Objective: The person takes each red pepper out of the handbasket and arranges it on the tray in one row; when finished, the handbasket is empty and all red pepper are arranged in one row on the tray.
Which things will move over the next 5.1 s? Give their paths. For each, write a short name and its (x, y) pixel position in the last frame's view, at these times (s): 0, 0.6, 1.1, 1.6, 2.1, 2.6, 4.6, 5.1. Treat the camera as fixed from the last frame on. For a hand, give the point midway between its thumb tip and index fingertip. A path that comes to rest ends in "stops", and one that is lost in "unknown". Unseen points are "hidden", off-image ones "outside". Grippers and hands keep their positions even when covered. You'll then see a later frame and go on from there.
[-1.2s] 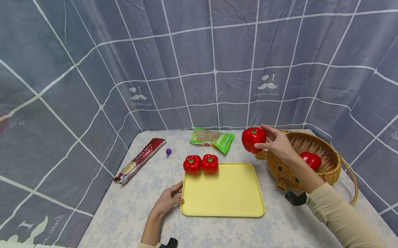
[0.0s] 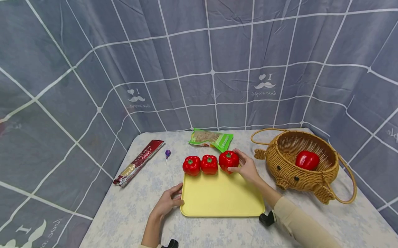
right hand: (230, 158) (228, 162) (227, 162) (229, 161) (253, 137) (279, 131) unknown

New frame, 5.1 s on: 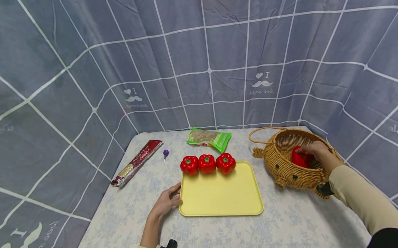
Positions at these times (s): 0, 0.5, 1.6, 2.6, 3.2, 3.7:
red bell pepper: (302, 156) (294, 149) (292, 136) (275, 130) (258, 143) hidden
right hand: (303, 152) (296, 146) (293, 131) (277, 125) (259, 138) unknown

